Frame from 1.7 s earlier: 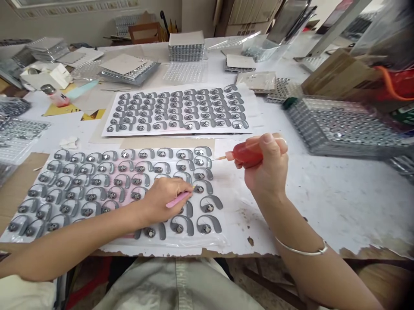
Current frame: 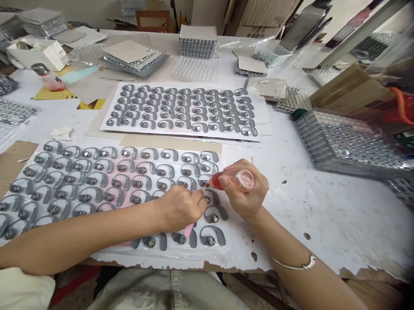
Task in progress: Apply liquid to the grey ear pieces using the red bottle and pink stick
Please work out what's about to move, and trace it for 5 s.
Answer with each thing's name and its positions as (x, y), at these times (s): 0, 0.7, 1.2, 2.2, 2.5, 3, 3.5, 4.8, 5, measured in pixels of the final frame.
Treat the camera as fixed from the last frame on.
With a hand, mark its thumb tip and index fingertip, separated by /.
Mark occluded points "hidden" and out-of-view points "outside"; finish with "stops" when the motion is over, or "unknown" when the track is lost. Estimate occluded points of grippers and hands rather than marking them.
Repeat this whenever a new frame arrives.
red squeeze bottle: (233, 180) (234, 181) (234, 181) (235, 182) (240, 184) (238, 183) (237, 185) (235, 188) (234, 188)
pink stick: (193, 217) (193, 217) (193, 216) (193, 216) (192, 213) (191, 210) (189, 209) (187, 192) (187, 191)
left hand: (196, 201)/(198, 204) (196, 201)/(199, 203) (196, 199)/(199, 202) (196, 201)/(197, 203) (193, 200)/(196, 200) (193, 201)/(197, 199) (191, 199)/(197, 197) (196, 192)/(201, 193) (197, 191)/(201, 193)
right hand: (218, 174)/(225, 175) (220, 173)/(226, 177) (220, 172)/(227, 176) (220, 175)/(225, 180) (225, 175)/(230, 179) (223, 176)/(227, 180) (223, 177)/(227, 181) stops

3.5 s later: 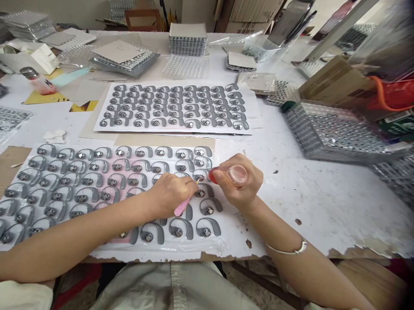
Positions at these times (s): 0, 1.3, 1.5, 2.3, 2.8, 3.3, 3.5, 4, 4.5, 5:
red squeeze bottle: (228, 176) (225, 179) (225, 179) (223, 179) (244, 161) (234, 146) (227, 150) (222, 152) stops
pink stick: (185, 202) (182, 187) (182, 186) (182, 185) (182, 186) (186, 182) (186, 187) stops
left hand: (186, 193)/(192, 191) (190, 185)/(195, 187) (191, 185)/(195, 187) (191, 185)/(195, 187) (192, 185)/(196, 187) (191, 174)/(198, 174) (191, 175)/(194, 176) stops
right hand: (214, 169)/(218, 173) (212, 173)/(217, 175) (212, 173)/(217, 175) (210, 173)/(215, 175) (247, 146)/(240, 159) (228, 135)/(228, 146) (216, 143)/(221, 149) (209, 147)/(215, 151) stops

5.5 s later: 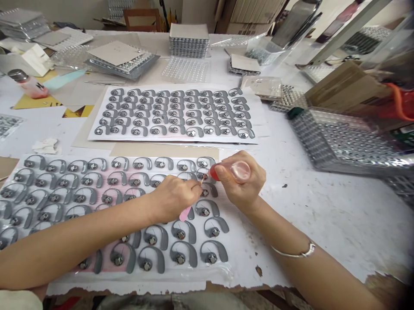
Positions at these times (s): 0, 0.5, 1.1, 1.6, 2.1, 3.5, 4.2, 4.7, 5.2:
red squeeze bottle: (230, 171) (230, 173) (237, 176) (233, 176) (233, 177) (231, 180) (230, 183) (229, 183) (258, 164)
pink stick: (188, 206) (188, 206) (188, 203) (188, 203) (188, 200) (186, 185) (183, 180) stops
left hand: (193, 193)/(195, 192) (192, 192)/(195, 192) (191, 192)/(195, 191) (190, 192)/(195, 191) (190, 190)/(196, 190) (193, 184)/(199, 185) stops
right hand: (215, 165)/(220, 169) (214, 167)/(220, 171) (221, 168)/(225, 174) (218, 169)/(222, 172) (217, 170)/(221, 174) (216, 173)/(221, 176) (215, 176)/(219, 178) (214, 176)/(218, 178) (267, 149)/(253, 163)

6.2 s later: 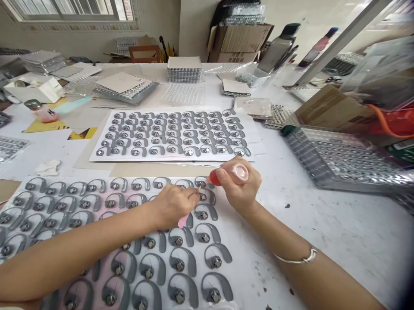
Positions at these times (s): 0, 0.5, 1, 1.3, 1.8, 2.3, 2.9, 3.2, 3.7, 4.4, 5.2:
red squeeze bottle: (229, 175) (223, 177) (222, 178) (223, 178) (223, 178) (224, 178) (224, 180) (232, 181) (227, 182) stops
right hand: (217, 167)/(222, 173) (211, 171)/(217, 175) (210, 172)/(217, 175) (210, 171)/(217, 175) (211, 171)/(217, 176) (212, 172)/(216, 176) (210, 175)/(214, 179) (216, 175)/(220, 179) (213, 176)/(217, 180) (212, 176)/(217, 179) (212, 178)/(217, 183)

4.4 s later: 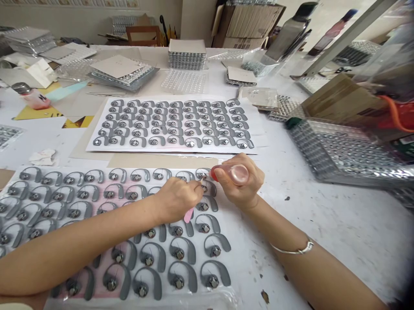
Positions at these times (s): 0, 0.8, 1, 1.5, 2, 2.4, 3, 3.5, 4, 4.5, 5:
red squeeze bottle: (230, 174) (230, 175) (232, 175) (231, 179) (231, 180) (229, 179) (229, 178) (227, 178) (227, 180) (296, 153) (296, 174)
pink stick: (191, 208) (189, 199) (189, 192) (187, 186) (187, 185) (187, 183) (184, 172) (184, 169) (185, 164) (178, 169) (120, 208)
left hand: (192, 195)/(194, 193) (191, 190)/(195, 189) (193, 187)/(197, 188) (194, 185)/(199, 186) (195, 185)/(199, 185) (194, 184)/(200, 184) (194, 178)/(197, 178) (196, 177)/(197, 177) (196, 175)/(197, 173) (196, 178)/(195, 176) unknown
right hand: (215, 168)/(220, 171) (215, 170)/(220, 175) (218, 170)/(223, 174) (217, 174)/(222, 176) (217, 174)/(222, 176) (216, 173)/(221, 176) (214, 174)/(219, 176) (214, 174)/(218, 177) (212, 176)/(216, 177) (325, 134)/(301, 146) (277, 179)/(286, 169)

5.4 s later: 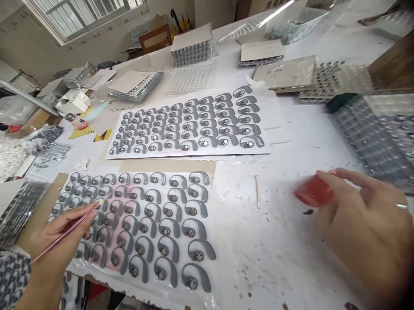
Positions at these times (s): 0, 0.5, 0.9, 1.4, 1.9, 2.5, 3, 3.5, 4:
pink stick: (65, 233) (44, 265) (5, 286) outside (47, 199) (42, 203) stops
left hand: (93, 214)/(91, 200) (78, 235)/(74, 225) (41, 254)/(39, 243) outside/(8, 275) (47, 201)/(50, 197) (23, 268)/(25, 261) (58, 285)/(73, 271) (65, 280)/(77, 270) (75, 288)/(89, 277)
right hand: (314, 193)/(311, 174) (279, 202)/(277, 191) (256, 210)/(259, 199) (236, 232)/(241, 221) (246, 233)/(253, 229) (222, 247)/(233, 231) (211, 249)/(222, 247) (215, 224)/(222, 247) (197, 235)/(201, 228)

